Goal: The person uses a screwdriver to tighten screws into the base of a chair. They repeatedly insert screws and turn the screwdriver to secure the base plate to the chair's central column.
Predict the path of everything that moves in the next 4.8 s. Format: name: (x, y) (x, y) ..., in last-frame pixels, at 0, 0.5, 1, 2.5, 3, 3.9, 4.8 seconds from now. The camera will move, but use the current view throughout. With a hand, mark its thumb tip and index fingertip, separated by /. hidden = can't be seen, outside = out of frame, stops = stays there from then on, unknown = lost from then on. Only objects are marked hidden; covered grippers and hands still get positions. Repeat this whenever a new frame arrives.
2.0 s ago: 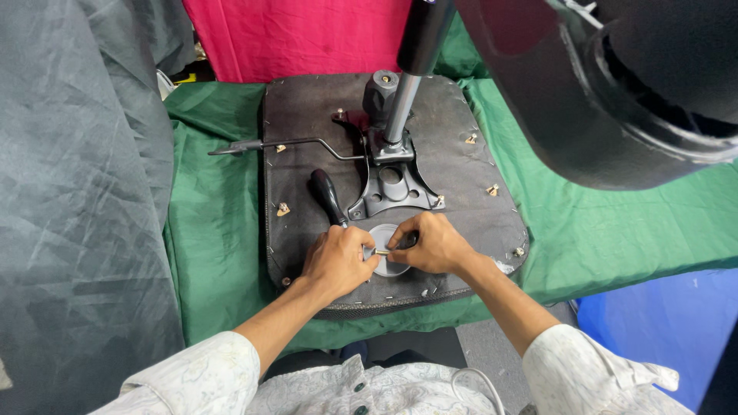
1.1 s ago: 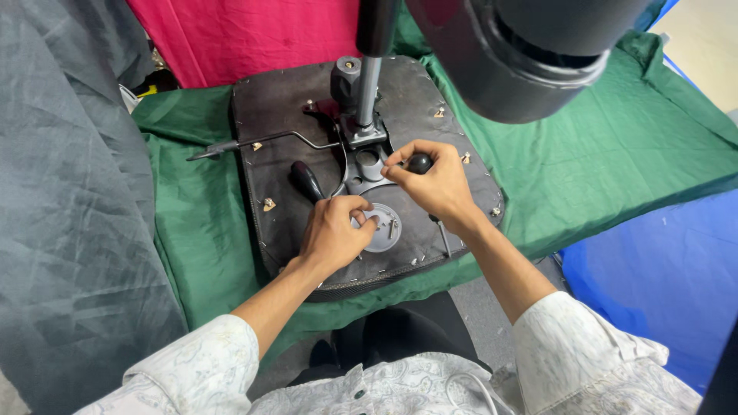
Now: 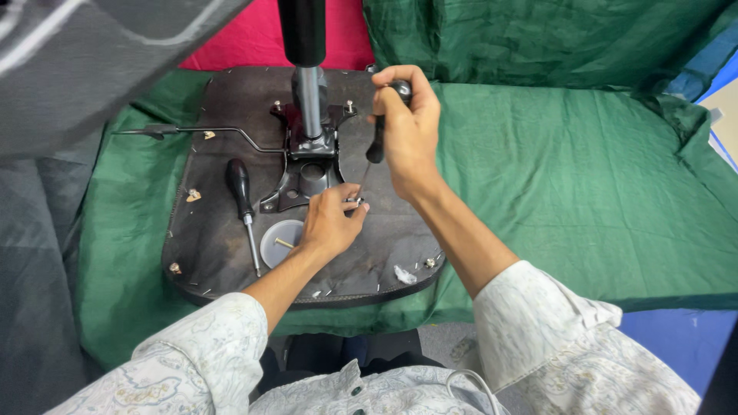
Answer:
black-handled screwdriver: (379, 138) (376, 132) (384, 128) (381, 134) (409, 142) (397, 209) (389, 185)
left hand: (366, 205)/(359, 188) (358, 208)/(348, 195) (359, 201)/(351, 193) (360, 207)/(354, 199) (362, 207)/(353, 199) (353, 205)/(351, 202) (317, 184)/(310, 176)
right hand: (381, 90)/(378, 81) (359, 92)/(367, 74) (363, 95)/(370, 80) (354, 77)/(372, 104) (358, 94)/(365, 116) (357, 203)/(359, 204) (367, 177)/(373, 150)

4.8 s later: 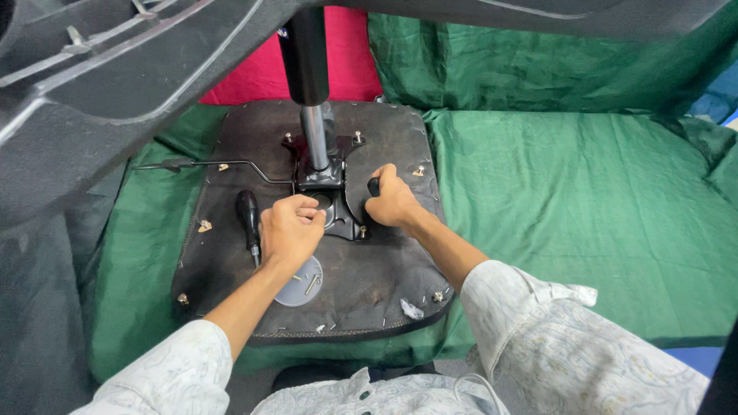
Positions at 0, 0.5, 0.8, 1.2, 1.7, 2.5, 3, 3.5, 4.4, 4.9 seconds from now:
black-handled screwdriver: (253, 239) (253, 239) (253, 239) (248, 234) (293, 210) (369, 166) (375, 170) (380, 177) (391, 176) (374, 175)
left hand: (322, 211)/(315, 203) (290, 220)/(283, 214) (279, 247)/(235, 222) (263, 235)/(236, 226) (293, 205)/(283, 197) (368, 231)/(359, 217) (368, 227)/(363, 220) (369, 230)/(365, 224) stops
right hand: (372, 201)/(377, 174) (344, 193)/(344, 174) (271, 238)/(269, 223) (259, 233)/(261, 226) (285, 190)/(293, 208) (363, 158)/(373, 141) (370, 163)/(378, 146) (373, 177)/(381, 155) (370, 176)/(385, 154) (356, 183)/(373, 151)

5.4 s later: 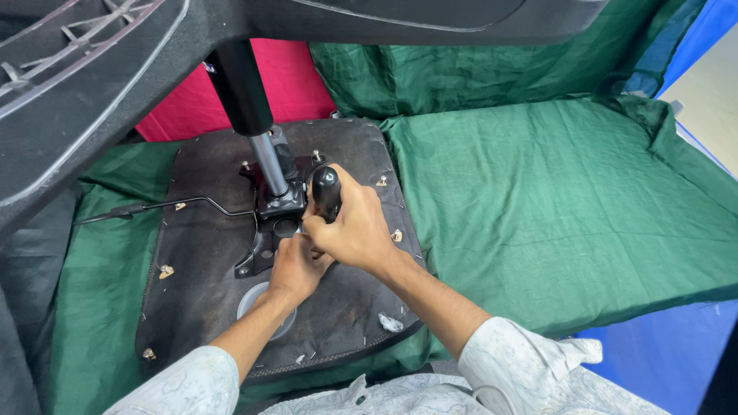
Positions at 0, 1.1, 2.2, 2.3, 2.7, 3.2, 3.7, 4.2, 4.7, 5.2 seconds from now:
black-handled screwdriver: (326, 207) (329, 199) (330, 194) (328, 195) (327, 194) (329, 196) (332, 198) (334, 190) (361, 194) (359, 250)
right hand: (314, 215)/(316, 198) (315, 198)/(327, 175) (317, 190)/(327, 170) (315, 192)/(323, 172) (311, 190)/(324, 167) (321, 198)/(332, 163) (319, 196)/(337, 167) (325, 192)/(348, 146) (338, 174)/(350, 158) (334, 253)/(343, 236)

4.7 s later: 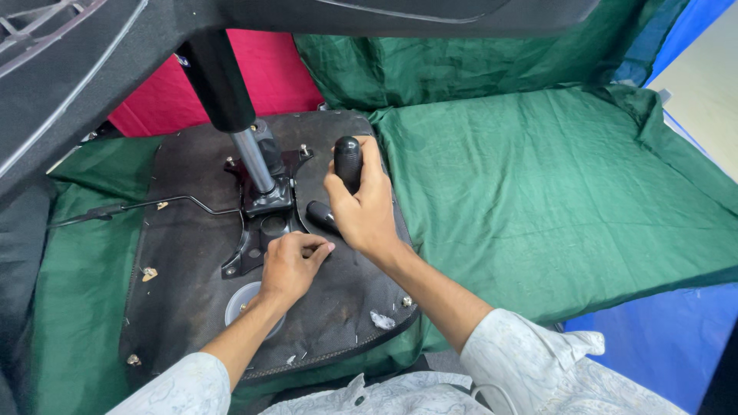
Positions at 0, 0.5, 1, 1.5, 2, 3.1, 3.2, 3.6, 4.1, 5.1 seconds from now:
black-handled screwdriver: (351, 190) (351, 247) (352, 242) (345, 242) (346, 245) (341, 249) (342, 248) (348, 187) (329, 190) (312, 198)
left hand: (331, 246)/(324, 242) (319, 250)/(321, 238) (325, 251)/(321, 240) (319, 255)/(322, 240) (320, 255)/(318, 236) (318, 256)/(314, 241) (315, 253)/(315, 236) (323, 251)/(319, 238) stops
right hand: (327, 170)/(339, 153) (326, 250)/(334, 233) (321, 246)/(336, 230) (320, 242)/(330, 223) (320, 248)/(329, 230) (322, 252)/(321, 228) (322, 247)/(323, 228) (335, 156)/(333, 147) (322, 162)/(319, 156) (285, 188)/(293, 184)

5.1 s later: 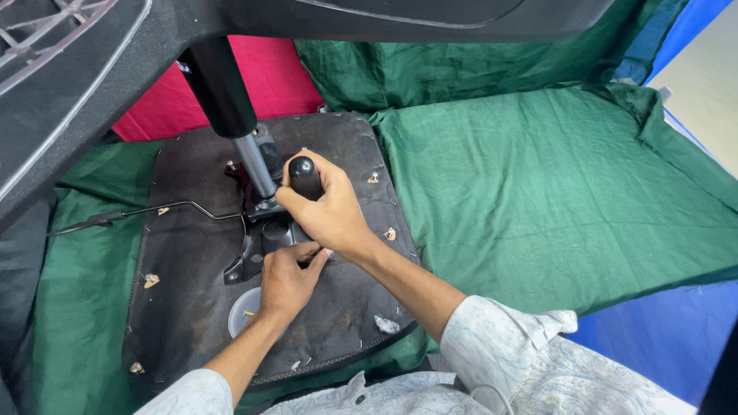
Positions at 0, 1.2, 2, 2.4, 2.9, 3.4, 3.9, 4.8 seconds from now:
black-handled screwdriver: (310, 202) (311, 190) (306, 203) (302, 197) (309, 197) (359, 213) (344, 250) (359, 252)
left hand: (327, 251)/(322, 246) (327, 250)/(319, 243) (324, 254)/(318, 248) (323, 253)/(314, 248) (320, 256)/(317, 252) (320, 256)/(315, 241) (313, 260)/(315, 240) (321, 257)/(319, 242)
right hand: (283, 192)/(291, 187) (291, 193)/(308, 167) (292, 210)/(294, 181) (293, 204)/(297, 172) (292, 204)/(303, 175) (333, 206)/(347, 208) (316, 249)/(330, 243) (329, 247)/(344, 247)

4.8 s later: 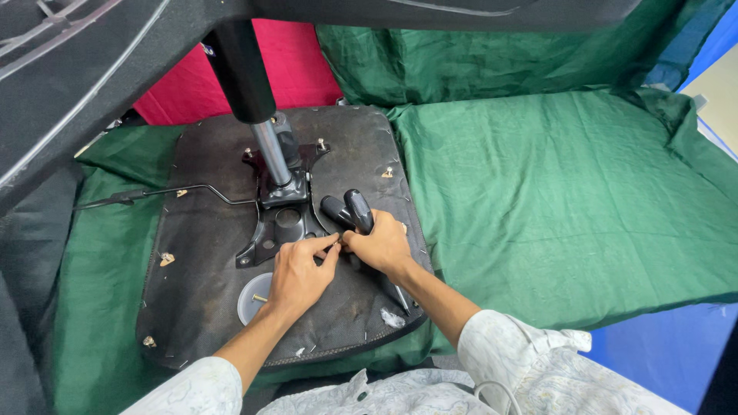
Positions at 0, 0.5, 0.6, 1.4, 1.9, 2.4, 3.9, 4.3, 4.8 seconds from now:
black-handled screwdriver: (376, 244) (380, 212) (378, 192) (351, 189) (334, 190) (347, 191) (359, 241) (372, 234) (340, 271)
metal screw: (340, 240) (337, 244) (337, 243) (339, 241) (338, 241) (338, 240) hidden (325, 237) (291, 275)
left hand: (338, 246)/(337, 232) (344, 248)/(334, 237) (343, 252)/(335, 230) (344, 247)/(335, 237) (344, 246)/(335, 239) (344, 245)/(333, 238) (338, 245)/(327, 239) (324, 240)/(319, 226) (283, 273)/(286, 271)
right hand: (346, 238)/(361, 238) (361, 193)/(364, 199) (365, 169)/(367, 177) (338, 177)/(343, 182) (316, 194)/(325, 181) (336, 197)/(336, 162) (337, 241)/(347, 232) (337, 222)/(347, 218) (295, 276)/(316, 252)

